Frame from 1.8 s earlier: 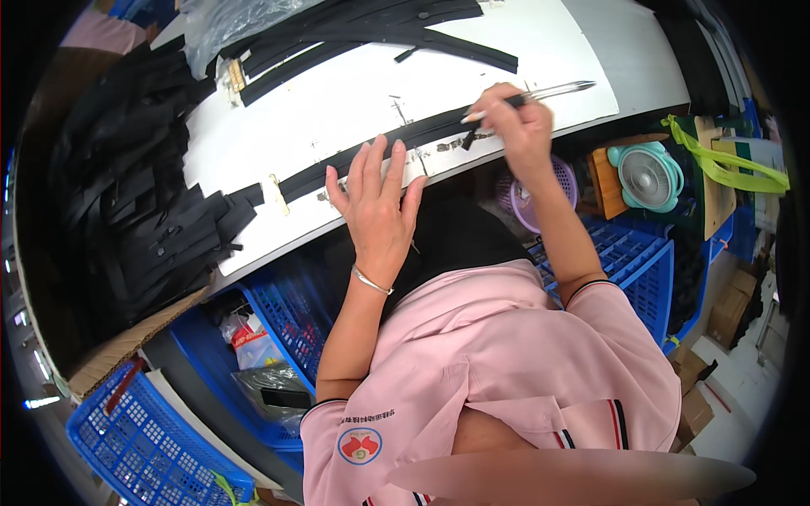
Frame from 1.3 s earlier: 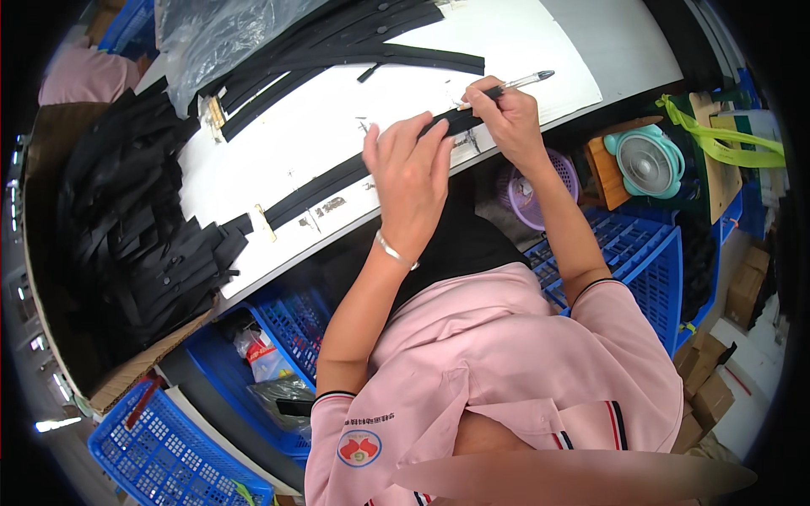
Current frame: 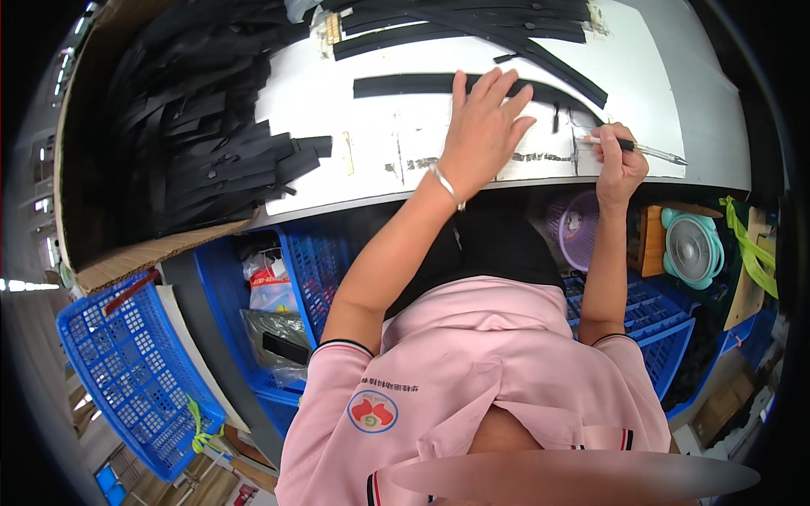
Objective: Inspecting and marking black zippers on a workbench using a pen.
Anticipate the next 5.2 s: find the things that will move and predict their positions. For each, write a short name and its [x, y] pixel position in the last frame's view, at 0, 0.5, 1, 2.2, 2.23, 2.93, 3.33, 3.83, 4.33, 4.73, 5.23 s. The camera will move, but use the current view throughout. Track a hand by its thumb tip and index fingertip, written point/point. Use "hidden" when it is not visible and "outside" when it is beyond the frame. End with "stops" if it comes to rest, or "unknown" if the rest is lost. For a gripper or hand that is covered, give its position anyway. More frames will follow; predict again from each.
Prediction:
clear pen with black grip: [633, 148] [628, 154] [609, 157] [595, 178] [578, 165] [457, 128] [458, 132] [545, 130] [548, 127] [541, 132] [539, 135]
black zipper: hidden [243, 164] [383, 154] [468, 138] [468, 138] [465, 136] [471, 139] [471, 137] [480, 137] stops
left hand: [528, 129]/[527, 97] [297, 181]/[299, 151] [467, 134]/[475, 120] [416, 178]/[390, 145] [417, 178]/[390, 145] [423, 175]/[397, 146] [421, 175]/[396, 144] [418, 177]/[395, 146] [412, 177]/[392, 144] [481, 150]/[478, 138] [479, 150]/[477, 140]
right hand: [604, 131]/[594, 136] [594, 119]/[588, 102] [583, 123]/[583, 110] [552, 141]/[551, 126] [530, 138]/[526, 124] [420, 129]/[422, 124] [418, 139]/[421, 141] [493, 119]/[492, 117] [505, 120]/[510, 122] [497, 123]/[505, 126] [498, 133]/[505, 140]

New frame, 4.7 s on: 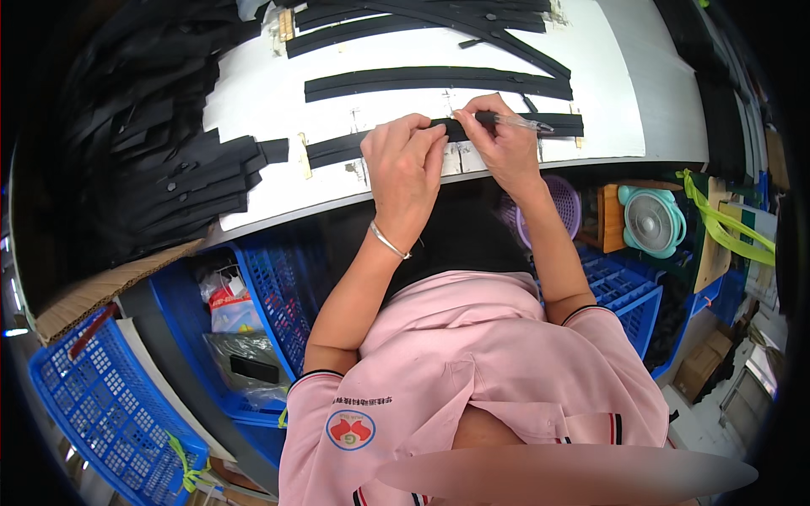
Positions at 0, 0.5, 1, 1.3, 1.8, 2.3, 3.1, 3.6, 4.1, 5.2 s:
clear pen with black grip: [504, 120] [501, 123] [588, 114] [590, 113] [575, 115] [561, 115] [564, 112] [546, 141] [542, 166] [510, 130]
black zipper: [445, 129] [444, 129] [443, 129] [450, 127] [428, 134] [423, 134] [421, 125] [447, 43] stops
left hand: [442, 143]/[439, 130] [439, 142]/[438, 132] [433, 142]/[433, 135] [456, 124]/[457, 114] [523, 131]/[526, 120] [520, 131]/[522, 124] [515, 127]/[519, 111] [486, 166]/[485, 156] [483, 177]/[486, 156] [296, 120]/[297, 114]
right hand: [458, 114]/[466, 116] [459, 124]/[466, 130] [549, 101]/[545, 109] [554, 103]/[549, 109] [544, 104]/[541, 109] [535, 105]/[539, 120] [530, 111]/[529, 110] [537, 157]/[530, 160] [526, 159]/[513, 155] [490, 126]/[488, 100]

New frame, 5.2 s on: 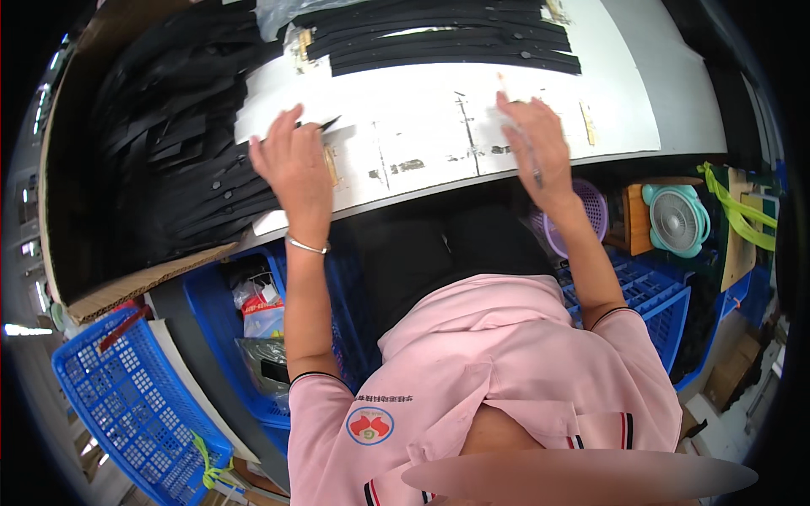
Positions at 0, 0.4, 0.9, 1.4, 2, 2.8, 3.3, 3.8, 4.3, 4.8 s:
clear pen with black grip: [521, 133] [501, 156] [575, 137] [587, 157] [592, 155] [451, 121] [442, 118] [435, 122] [428, 126] [530, 103]
black zipper: [243, 162] [351, 144] [465, 137] [461, 137] [456, 135] stops
left hand: [321, 133]/[322, 127] [424, 144]/[419, 132] [357, 157]/[355, 143] [409, 195]/[386, 156] [406, 196]/[375, 159] unknown
right hand: [503, 131]/[498, 105] [476, 143]/[473, 127] [556, 128]/[567, 113] [570, 150]/[577, 132] [580, 145]/[582, 126] [401, 132]/[404, 123] [396, 135]/[401, 132] [393, 140]/[399, 136] [394, 152]/[398, 147] [486, 110]/[489, 114]

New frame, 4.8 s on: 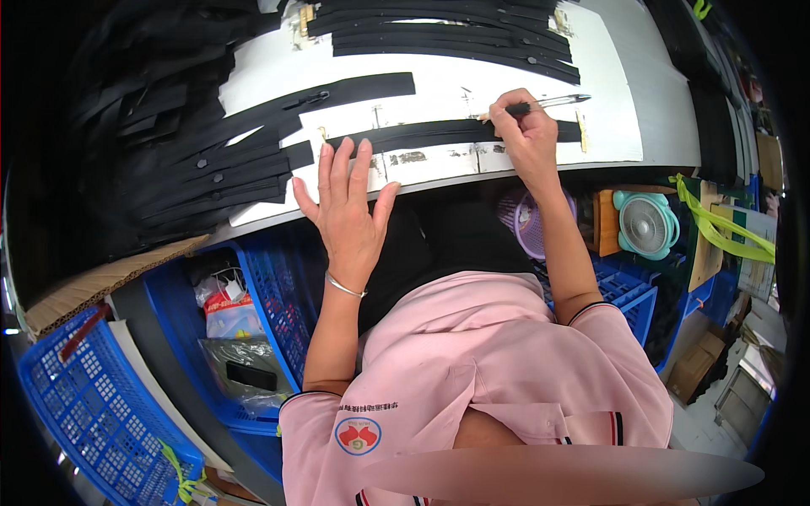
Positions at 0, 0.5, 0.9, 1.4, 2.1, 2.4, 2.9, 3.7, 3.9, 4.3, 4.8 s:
clear pen with black grip: [534, 106] [524, 109] [526, 113] [511, 109] [587, 116] [580, 118] [582, 119] [551, 140] [550, 115] [547, 173] [578, 168]
black zipper: [456, 132] [462, 131] [461, 131] [464, 130] [464, 133] [461, 132] [462, 131] [449, 111] [463, 63] stops
black zipper: [294, 105] [294, 105] [294, 105] [294, 105] [294, 105] [294, 105] [294, 105] [273, 109] [307, 116] [441, 137] [469, 128]
left hand: [396, 188]/[367, 146] [479, 186]/[462, 134] [473, 180]/[460, 137] [468, 178]/[460, 135] [484, 163]/[480, 131] [531, 137]/[532, 129] [532, 137]/[532, 129] [348, 87]/[345, 73] [357, 69]/[359, 70] [505, 131]/[504, 122] [430, 156]/[428, 133]
right hand: [490, 108]/[492, 112] [482, 110]/[487, 115] [484, 116]/[486, 121] [479, 129]/[483, 135] [554, 112]/[553, 115] [550, 114]/[551, 117] [551, 122]/[549, 127] [522, 115]/[538, 108] [524, 95]/[541, 89] [529, 141]/[539, 128] [563, 149]/[571, 136]

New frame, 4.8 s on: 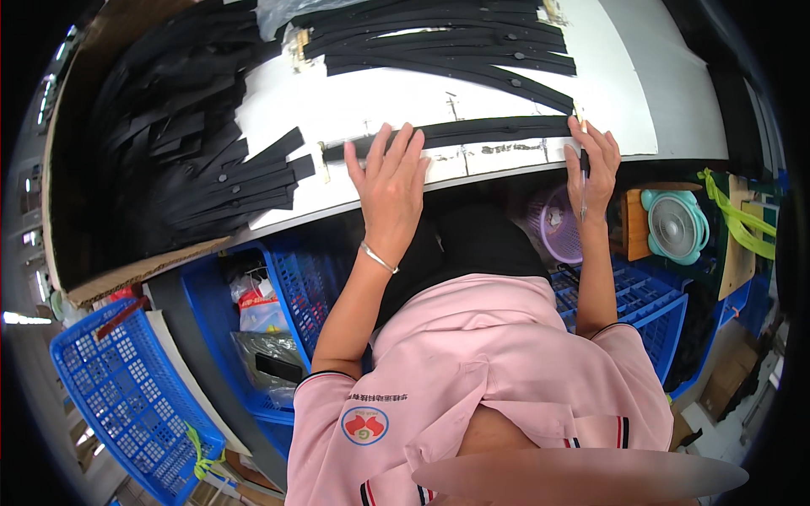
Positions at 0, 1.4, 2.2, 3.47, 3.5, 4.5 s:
clear pen with black grip: [583, 164] [425, 129] [423, 133] [510, 121] [511, 121] [590, 113]
black zipper: [445, 133] hidden [418, 146] [439, 139] [440, 140] [476, 134]
right hand: [567, 145]/[572, 130] [384, 138]/[389, 136] [386, 152]/[390, 150] [466, 122]/[472, 129] [467, 124]/[473, 130] [551, 104]/[547, 111]

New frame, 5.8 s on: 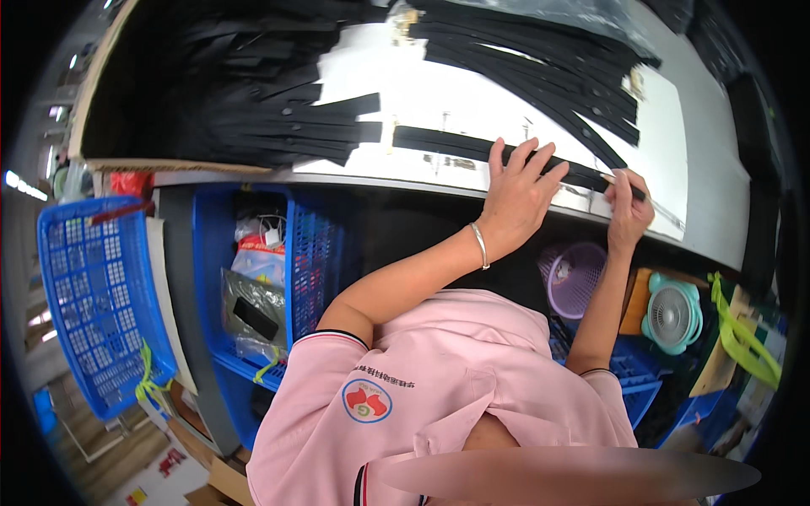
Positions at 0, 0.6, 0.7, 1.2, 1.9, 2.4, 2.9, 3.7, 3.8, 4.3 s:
clear pen with black grip: [635, 192] [695, 414] [696, 419] [593, 211] [517, 217] [554, 236] [612, 222] [618, 228] [612, 219] [500, 128]
black zipper: [516, 156] [516, 108] stops
black zipper: hidden hidden [270, 107] [343, 120] [412, 113] [446, 127] [487, 143] [508, 153] stops
left hand: [556, 190]/[565, 167] [404, 117]/[409, 95] [372, 114]/[372, 94] [452, 127]/[459, 124] [498, 161]/[503, 150] [473, 144]/[478, 133] [454, 144]/[462, 122] [448, 186]/[432, 142] stops
right hand: [618, 175]/[613, 174] [665, 460]/[667, 454] [654, 467]/[674, 449] [555, 215]/[568, 195] [504, 202]/[513, 178] [544, 211]/[555, 193] [592, 209]/[603, 192] [607, 197]/[611, 184] [595, 181]/[594, 163] [458, 127]/[458, 130]

